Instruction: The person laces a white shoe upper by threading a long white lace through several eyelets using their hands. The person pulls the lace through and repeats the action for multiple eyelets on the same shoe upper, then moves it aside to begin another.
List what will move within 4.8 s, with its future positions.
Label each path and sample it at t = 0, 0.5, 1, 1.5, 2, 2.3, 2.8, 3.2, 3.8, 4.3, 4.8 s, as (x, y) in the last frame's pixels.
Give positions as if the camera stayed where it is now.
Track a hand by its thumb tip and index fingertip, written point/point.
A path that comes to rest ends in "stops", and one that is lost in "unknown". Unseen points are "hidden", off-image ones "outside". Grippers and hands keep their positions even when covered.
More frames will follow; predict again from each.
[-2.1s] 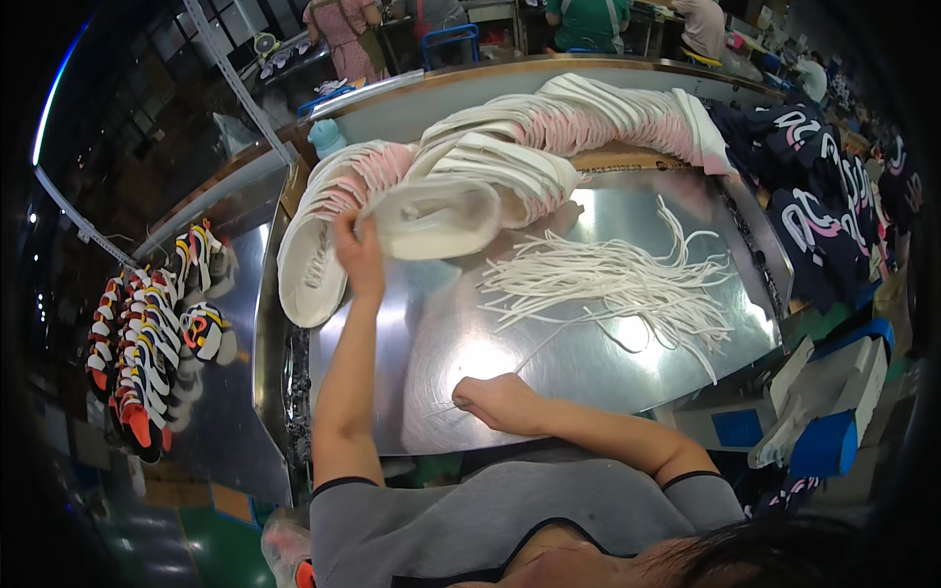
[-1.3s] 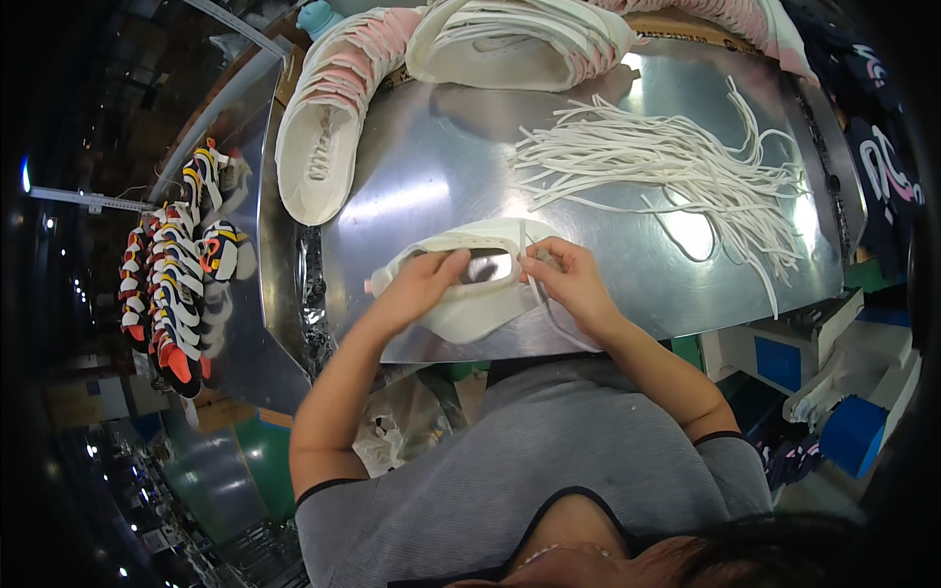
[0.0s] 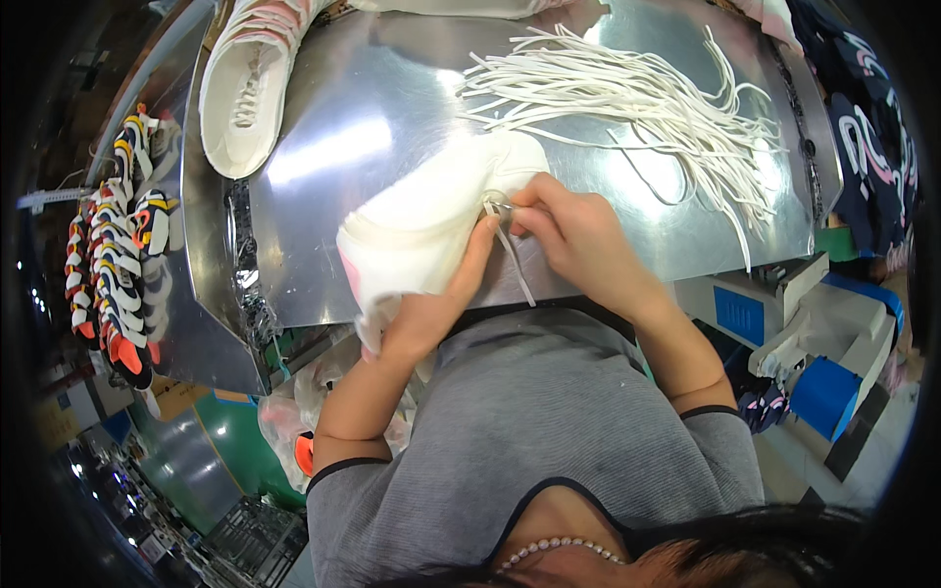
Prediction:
white shoe upper: (434, 220) (435, 194) (434, 141) (482, 193) (478, 192) (484, 194) (494, 195) (498, 191) (487, 190) (492, 204) (491, 198)
white shoelace: (513, 257) (494, 247) (497, 205) (570, 286) (536, 174) (535, 207) (531, 184) (558, 252) (534, 254) (533, 250) (520, 236)
small metal lacing hook: (515, 207) (556, 157) (523, 208) (619, 247) (562, 145) (560, 220) (605, 195) (637, 177) (598, 170) (600, 178) (602, 186)
left hand: (491, 220)/(486, 187) (459, 202)/(475, 197) (456, 184)/(457, 163) (492, 226)/(487, 205) (521, 216)/(507, 208) (517, 208)/(501, 210) (521, 228)/(536, 206) (504, 245)/(521, 230) (520, 201)/(514, 195) (525, 191)/(530, 186) (411, 185)/(408, 181)
right hand: (519, 217)/(522, 205) (530, 177)/(530, 145) (490, 215)/(498, 219) (585, 259)/(585, 247) (531, 149)/(531, 132) (565, 222)/(568, 222) (527, 226)/(541, 217) (644, 167)/(643, 161) (564, 175)/(568, 164) (572, 179)/(570, 196) (572, 180)/(571, 187)

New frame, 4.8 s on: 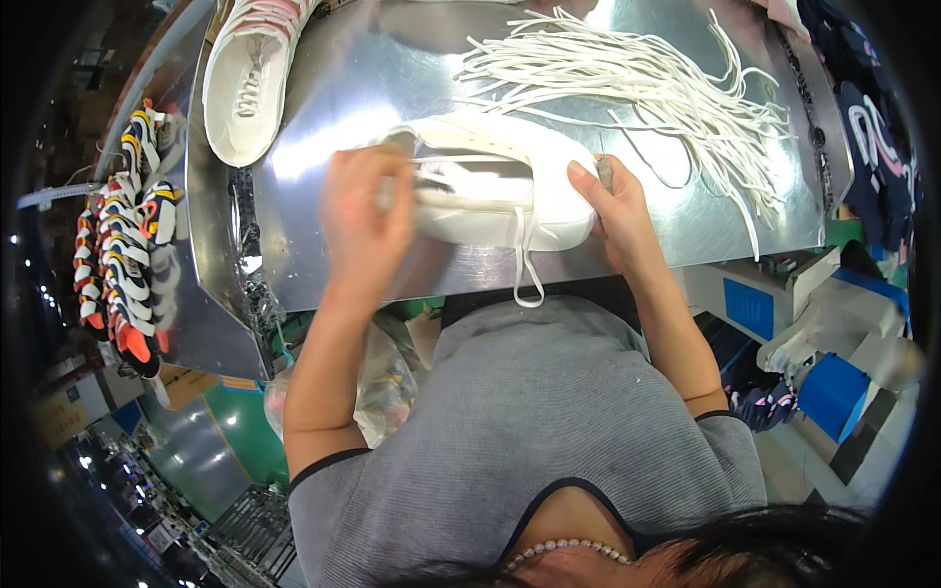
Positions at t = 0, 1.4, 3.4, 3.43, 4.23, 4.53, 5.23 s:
white shoe upper: (490, 182) (476, 199) (487, 199) (483, 200) (502, 189) (503, 193) (506, 221)
white shoelace: (518, 220) (529, 227) (468, 200) (473, 206) (531, 239) (529, 246) (545, 224)
small metal lacing hook: (603, 171) (575, 173) hidden hidden (535, 227) (552, 208) (608, 144)
left hand: (407, 170)/(404, 165) (480, 197)/(479, 195) (289, 302)/(279, 291) (373, 283)/(362, 271) (511, 233)/(501, 210) (511, 241)/(496, 215) (517, 263)/(507, 243)
right hand: (572, 164)/(572, 172) (540, 186)/(534, 157) (538, 145)/(547, 129) (539, 142)/(548, 127) (541, 234)/(547, 226) (537, 233)/(545, 221) (562, 177)/(551, 150)

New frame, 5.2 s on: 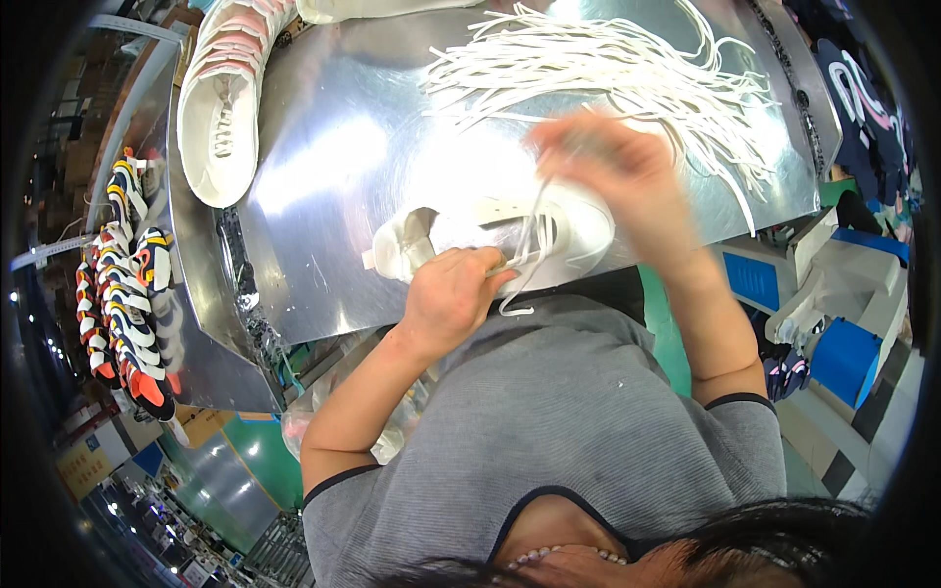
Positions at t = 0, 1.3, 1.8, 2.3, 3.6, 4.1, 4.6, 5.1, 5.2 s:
white shoe upper: (493, 232) (482, 229) (492, 211) (501, 177) (498, 190) (493, 193) (482, 216) (493, 206) (503, 210)
white shoelace: (529, 235) (510, 239) (537, 228) (545, 241) (533, 195) (521, 194) (522, 237) (526, 223) (538, 224)
small metal lacing hook: (585, 144) (527, 211) (611, 180) (572, 311) (565, 234) hidden hidden hidden hidden
left hand: (509, 272)/(496, 255) (480, 235)/(455, 192) (504, 258)/(490, 227) (514, 216)/(506, 194) (526, 225)/(505, 217) (523, 237)/(515, 229) (498, 246)/(505, 239) (506, 252)/(506, 243) (515, 252)/(512, 243)
right hand: (541, 184)/(527, 157) (526, 224)/(531, 204) (586, 189)/(578, 186) (546, 310)/(541, 305) (561, 238)/(566, 237) (535, 223)/(539, 226) (534, 227)/(528, 213) (721, 31)/(710, 5) unknown

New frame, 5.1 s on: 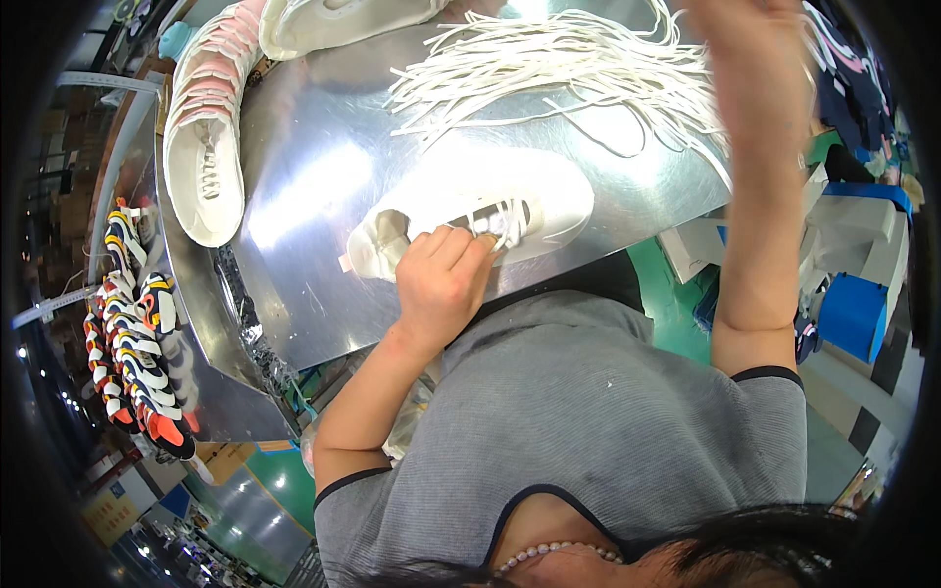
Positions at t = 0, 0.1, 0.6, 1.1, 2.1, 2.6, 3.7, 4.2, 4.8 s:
white shoe upper: (473, 210) (483, 213) (476, 227) (473, 226) (474, 231) (475, 229) (476, 213) (473, 209) (472, 235)
white shoelace: (507, 223) (518, 223) (515, 233) (521, 240) (512, 235) (500, 237) (507, 208) (493, 209) (511, 239)
small metal lacing hook: hidden hidden (559, 194) (544, 200) (542, 198) (520, 216) (530, 249) (532, 215) (534, 176)
left hand: (492, 254)/(489, 245) (500, 253)/(495, 244) (486, 237)/(466, 197) (501, 222)/(468, 187) (491, 223)/(453, 181) (483, 216)/(468, 184) (482, 249)/(463, 229) (500, 264)/(489, 246) (481, 297)/(474, 268)

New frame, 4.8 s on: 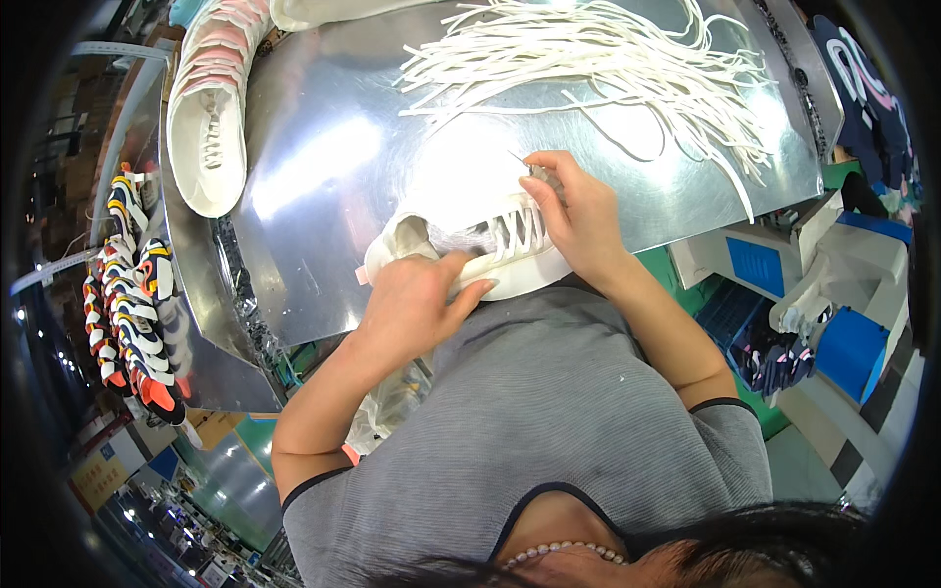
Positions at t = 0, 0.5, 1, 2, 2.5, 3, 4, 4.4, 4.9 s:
white shoe upper: (470, 228) (429, 237) (187, 186) (205, 166) stops
white shoe upper: (346, 12) (346, 12) (346, 12) (285, 38) (226, 185) (367, 206) (386, 207) stops
white shoelace: (512, 232) (483, 218) (356, 187) (205, 163) stops
white shoelace: hidden hidden (450, 131) (458, 121) (403, 355) (529, 237) (474, 237) (473, 244) (466, 242)
small metal lacing hook: (537, 172) (510, 153) (459, 128) (522, 25) (634, 166) (539, 171) (482, 199) (490, 200) (560, 158)
stack of white and pink shoe uppers: (360, 9) (360, 9) (360, 9) outside (355, 28) stops
left hand: (476, 292)/(470, 262) (418, 300)/(411, 261) (243, 122)/(221, 126) (313, 83)/(257, 64) (255, 132)/(247, 140) (439, 222)/(421, 197) (424, 195)/(437, 191) (436, 206)/(440, 193) (415, 195)/(447, 208)
right hand: (522, 185)/(530, 164) (501, 173)/(496, 161) (473, 130)/(466, 123) (478, 47)/(469, 45) (615, 172)/(605, 173) (508, 181)/(505, 183) (462, 211)/(470, 189) (480, 204)/(482, 195) (511, 185)/(519, 138)

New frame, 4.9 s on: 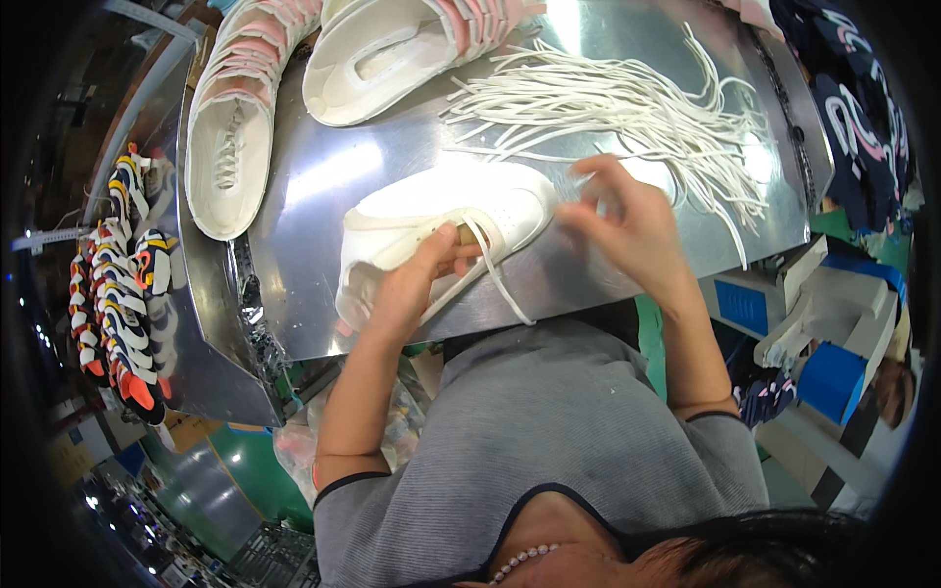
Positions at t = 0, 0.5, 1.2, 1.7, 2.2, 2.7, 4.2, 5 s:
white shoe upper: (441, 232) (442, 180) (460, 211) (451, 217) (459, 204) (457, 225) (492, 214) (535, 212)
white shoelace: (497, 272) (498, 236) (556, 255) (522, 194) (522, 218) (554, 252) (540, 275) (566, 249)
small metal lacing hook: (591, 203) (587, 212) (580, 225) (544, 175) (535, 229) (643, 252) (601, 193) (663, 207)
left hand: (454, 223)/(478, 238) (464, 225)/(459, 204) (483, 250)/(475, 228) (510, 227)/(498, 220) (507, 220)/(499, 214) (489, 268)/(499, 256) (489, 211)/(487, 208) (536, 224)/(539, 216)
right hand: (546, 223)/(555, 180) (519, 220)/(522, 203) (550, 243)/(551, 227) (521, 181)/(527, 167) (543, 236)/(552, 233) (616, 246)/(624, 231) (561, 199)/(582, 189) (615, 211)/(623, 181)

